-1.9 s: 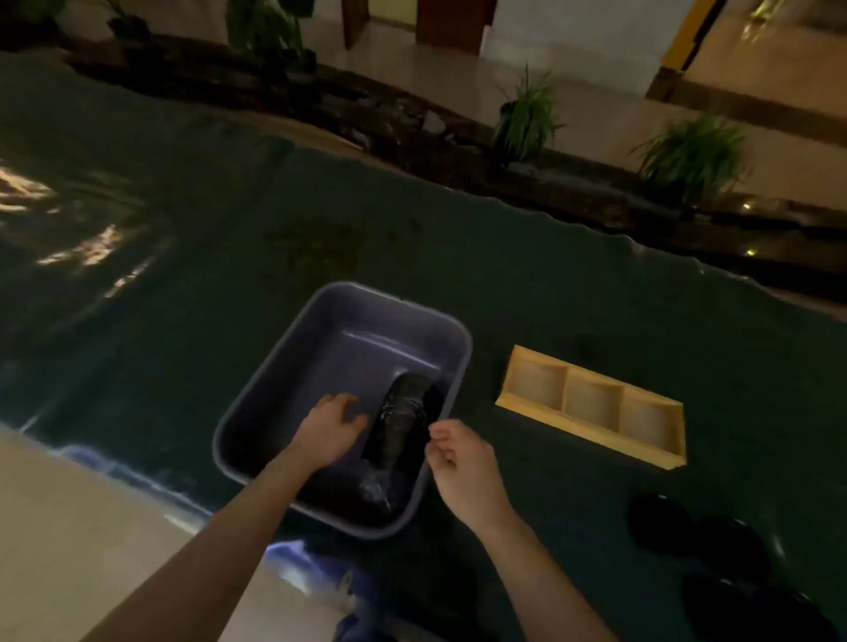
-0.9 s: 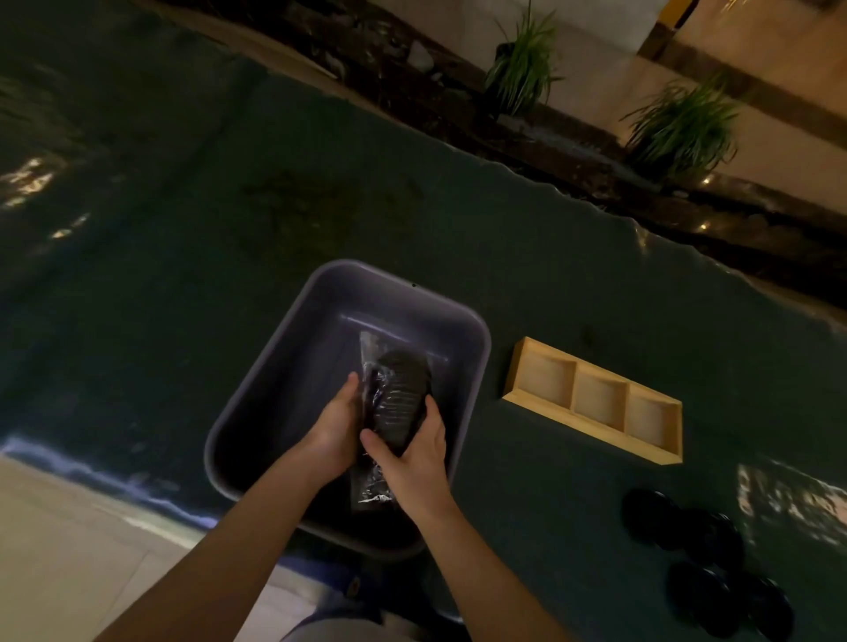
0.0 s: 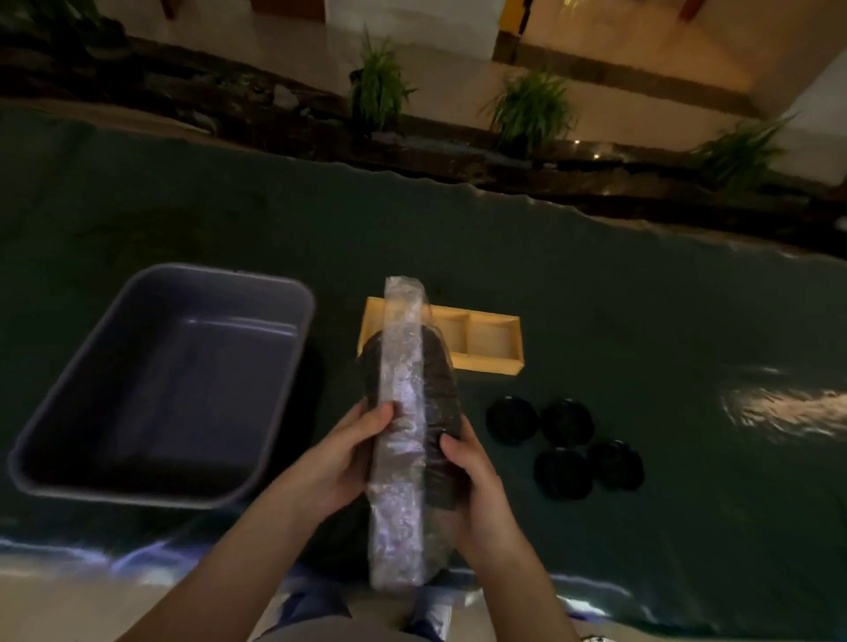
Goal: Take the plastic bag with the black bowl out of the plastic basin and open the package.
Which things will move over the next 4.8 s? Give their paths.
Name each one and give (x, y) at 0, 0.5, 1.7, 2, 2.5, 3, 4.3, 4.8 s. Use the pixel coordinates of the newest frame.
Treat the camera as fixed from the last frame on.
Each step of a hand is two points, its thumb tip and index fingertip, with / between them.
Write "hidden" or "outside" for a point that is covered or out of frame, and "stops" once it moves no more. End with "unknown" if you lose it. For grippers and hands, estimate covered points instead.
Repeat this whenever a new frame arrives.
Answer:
clear plastic bag: (406, 430) (559, 461) (490, 418) (495, 402) (502, 396) (500, 392) (471, 463) (460, 470)
stack of black bowls: (412, 410) (529, 434) (449, 398) (454, 389) (463, 384) (436, 378) hidden hidden
left hand: (407, 417)/(415, 401) (567, 446)/(498, 389) (466, 385)/(428, 354) (469, 376)/(433, 337) (470, 371)/(444, 337) (437, 361)/(423, 351) (466, 437)/(470, 431) (454, 433)/(452, 441)
right hand: (422, 440)/(416, 406) (575, 454)/(576, 429) (524, 396)/(548, 382) (494, 410)/(516, 393) (507, 389)/(511, 390) (564, 384)/(553, 391) (472, 439)/(469, 442) (462, 443)/(463, 458)

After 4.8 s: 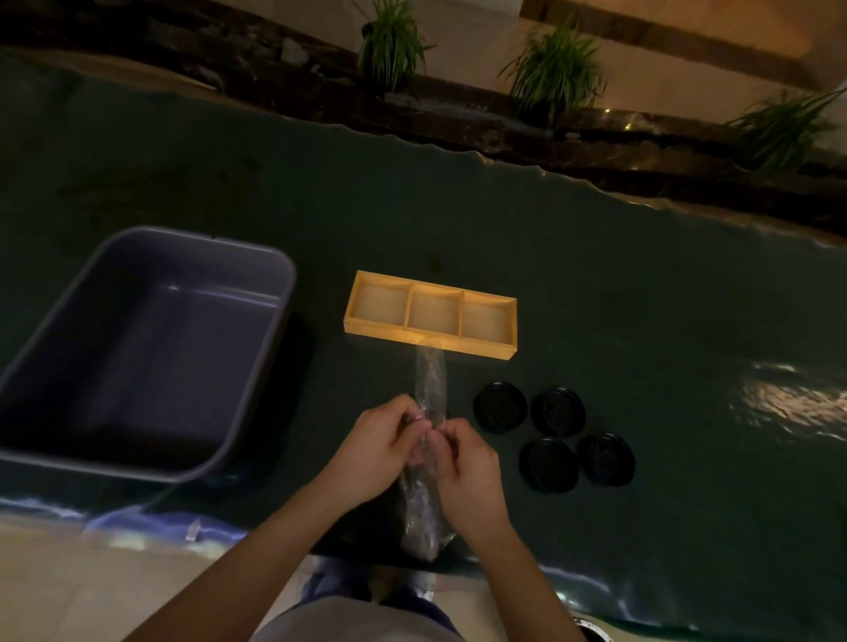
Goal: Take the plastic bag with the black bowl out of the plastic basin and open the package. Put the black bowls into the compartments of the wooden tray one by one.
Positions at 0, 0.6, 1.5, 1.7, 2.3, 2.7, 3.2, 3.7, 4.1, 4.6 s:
clear plastic bag: (425, 463) (419, 454) (448, 458) (462, 458) (457, 457) (473, 462) (445, 489) (410, 464) (376, 449) (373, 430)
stack of black bowls: hidden (407, 418) (422, 445) (418, 461) (412, 454) (425, 459) (427, 476) (437, 468) (465, 463) (539, 418)
left hand: (425, 422)/(422, 430) (352, 389)/(349, 392) (392, 452)/(400, 423) (402, 463)/(411, 431) (395, 446)/(404, 425) (421, 442)/(425, 418) (385, 423)/(390, 439) (339, 418)/(349, 432) (291, 416)/(305, 430) (284, 404)/(297, 420)
right hand: (434, 432)/(433, 448) (505, 441)/(499, 445) (432, 508)/(435, 503) (408, 486)/(414, 432) (403, 475)/(402, 406) (424, 471)/(403, 427) (408, 513)/(432, 438) (419, 502)/(447, 430) (442, 494)/(466, 429) (509, 447)/(567, 391)

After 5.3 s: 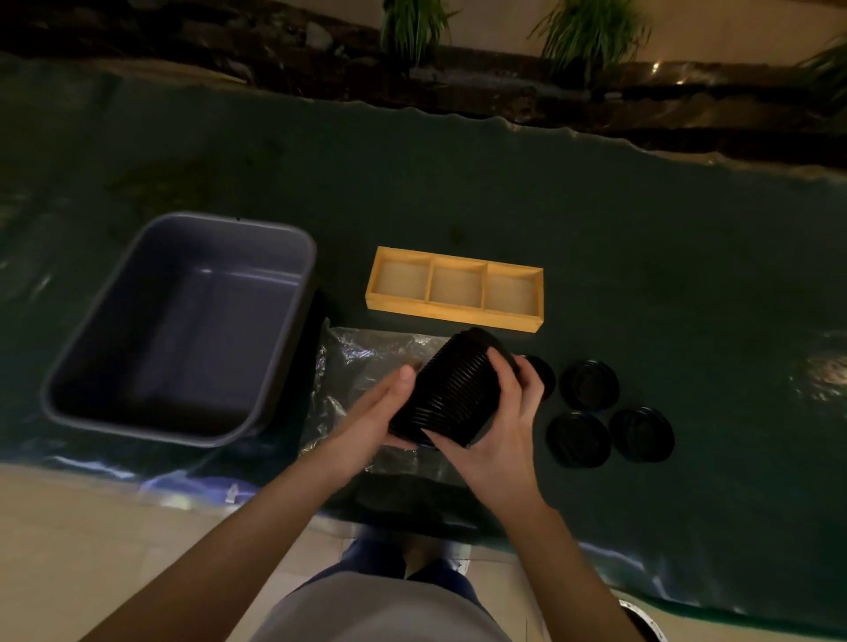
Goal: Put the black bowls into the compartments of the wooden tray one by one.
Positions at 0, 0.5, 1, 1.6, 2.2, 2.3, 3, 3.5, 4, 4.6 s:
stack of black bowls: (453, 389) (449, 398) (450, 388) (422, 388) (355, 352) (347, 349) (362, 318) (352, 307) (348, 304) (380, 289)
stack of black bowls: hidden hidden hidden hidden (404, 335) (396, 332) (415, 297) (400, 268) (402, 271) (404, 261)
left hand: (412, 368)/(430, 365) (440, 387)/(441, 366) (457, 430)/(436, 333) (430, 432)/(412, 335) (372, 395)/(358, 307) (369, 391)/(358, 305) (395, 348)/(371, 279) (378, 324)/(338, 280) (369, 311)/(329, 282) (393, 293)/(370, 270)
right hand: (423, 435)/(487, 351) (478, 403)/(493, 347) (456, 399)/(488, 352) (439, 392)/(467, 344) (382, 359)/(423, 304) (384, 351)/(416, 299) (416, 320)/(430, 271) (404, 270)/(421, 254) (404, 276)/(422, 255) (384, 323)/(384, 274)

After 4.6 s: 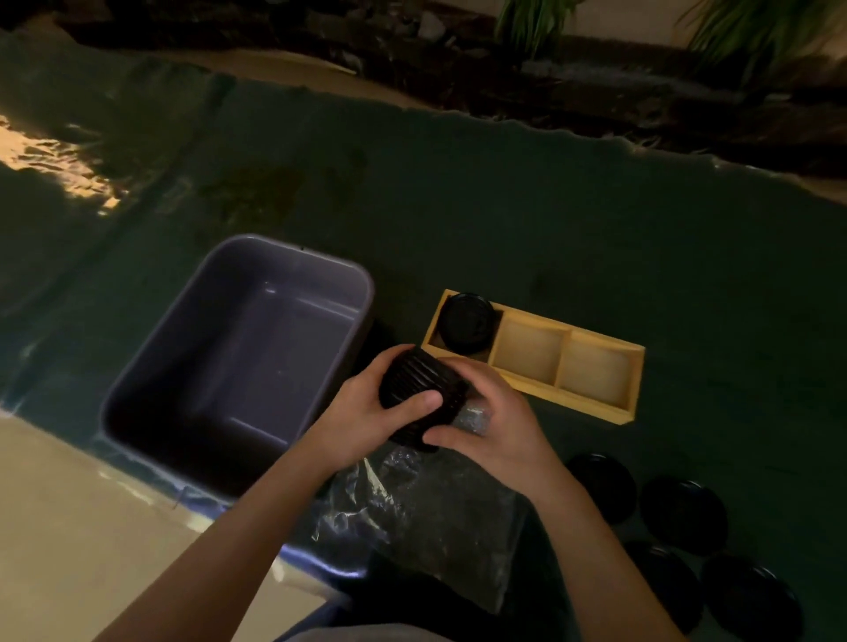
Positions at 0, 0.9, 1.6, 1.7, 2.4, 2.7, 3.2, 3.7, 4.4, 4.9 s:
stack of black bowls: (422, 394) (475, 410) (476, 430) (473, 421) (434, 394) (420, 387) (447, 387) (527, 410) (599, 369) (597, 371)
stack of black bowls: hidden (489, 383) (529, 381) (539, 377) (527, 348) stops
left hand: (438, 397)/(421, 347) (491, 419)/(474, 344) (505, 421)/(498, 343) (499, 408)/(499, 347) (451, 373)/(444, 371) (430, 353)/(430, 364) (455, 351)/(456, 368) (517, 411)/(514, 370) (521, 438)/(519, 404) (514, 470)/(517, 442)
right hand: (422, 431)/(435, 360) (492, 431)/(523, 360) (529, 401)/(566, 372) (541, 396)/(581, 372) (536, 340)/(550, 340) (535, 341)/(560, 326) (451, 428)/(467, 344) (548, 407)/(567, 384) (617, 371)/(632, 374) (626, 409)/(653, 404)

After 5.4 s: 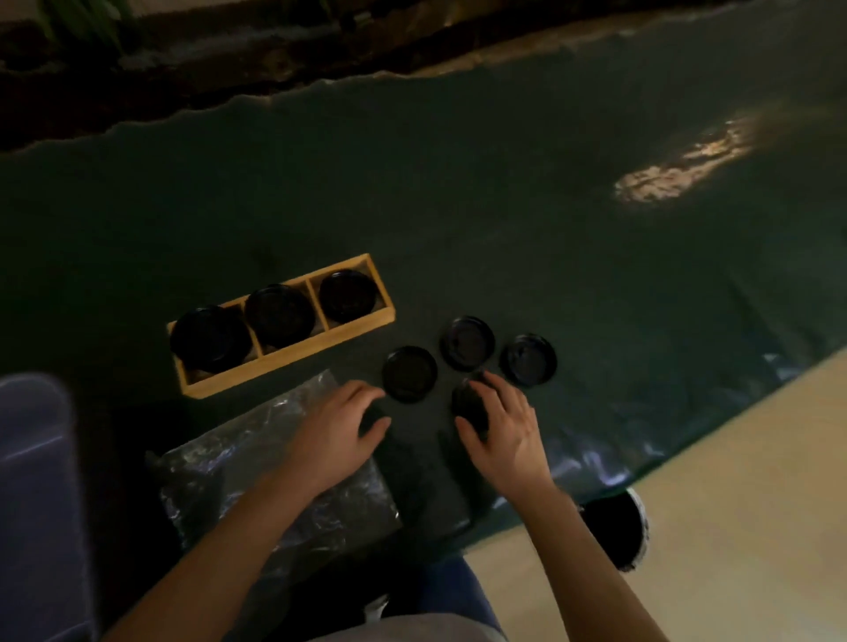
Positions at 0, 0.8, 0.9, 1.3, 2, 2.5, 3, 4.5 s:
shallow black bowl: (409, 373) (414, 374) (416, 378) (415, 383) (461, 345) (470, 345) (437, 353) hidden
shallow black bowl: (467, 343) (467, 343) (467, 343) (467, 343) (467, 343) (471, 349) (437, 359) hidden
shallow black bowl: (472, 405) (487, 397) (489, 395) (494, 401) (522, 363) (527, 360) (455, 339) (342, 285)
shallow black bowl: (528, 360) (528, 360) (528, 360) (528, 360) (528, 360) (524, 369) (451, 350) hidden
left hand: (388, 416)/(384, 387) (410, 379)/(394, 338) (407, 378)/(395, 341) (399, 376)/(390, 371) (449, 329)/(431, 312) (462, 337)/(446, 335) (419, 328)/(429, 336) (231, 403)/(225, 391)
right hand: (462, 424)/(475, 393) (503, 411)/(519, 404) (503, 408)/(520, 401) (510, 401)/(514, 397) (538, 361)/(547, 364) (541, 360)/(547, 360) (468, 334)/(472, 331) (363, 282)/(377, 279)

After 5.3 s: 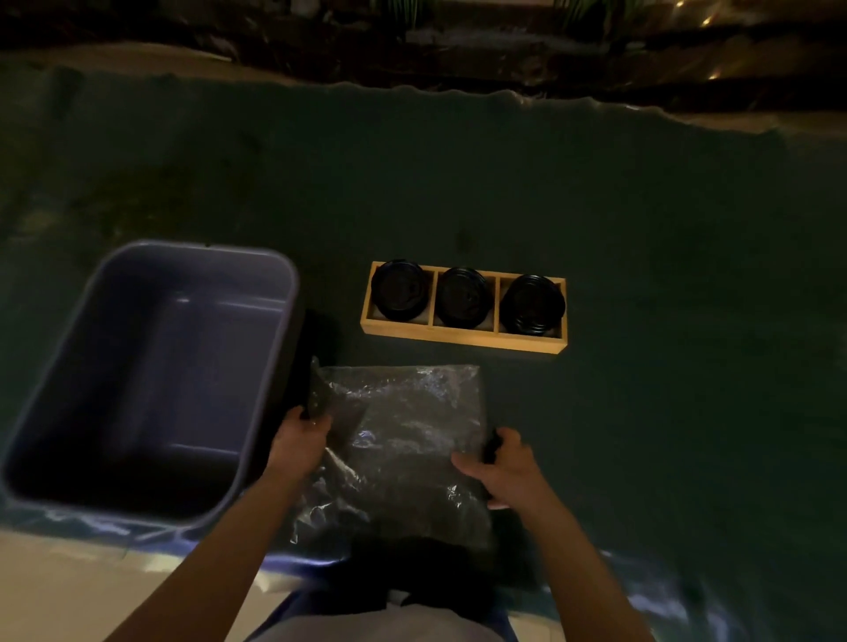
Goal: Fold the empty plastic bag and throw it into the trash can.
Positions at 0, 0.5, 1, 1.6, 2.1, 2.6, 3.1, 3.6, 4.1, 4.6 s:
clear plastic bag: (397, 453) (409, 445) (484, 350) (510, 220) (522, 223) (569, 346) (573, 339) (585, 321) (586, 275) (619, 255)
left hand: (326, 417)/(313, 413) (329, 385)/(346, 383) (376, 315)/(388, 305) (322, 206)/(350, 226) (329, 212)/(354, 234) (384, 264)/(414, 267) (356, 175)/(393, 196) (382, 207)/(396, 211) (392, 231)/(418, 240) (365, 226)/(399, 241)
right hand: (448, 456)/(494, 432) (492, 461)/(485, 459) (621, 375)/(608, 376) (721, 328)/(684, 305) (708, 379)/(705, 373) (736, 221)/(703, 235) (761, 230)/(738, 246) (818, 272)/(695, 286) (761, 297)/(725, 291) (844, 298)/(798, 290)

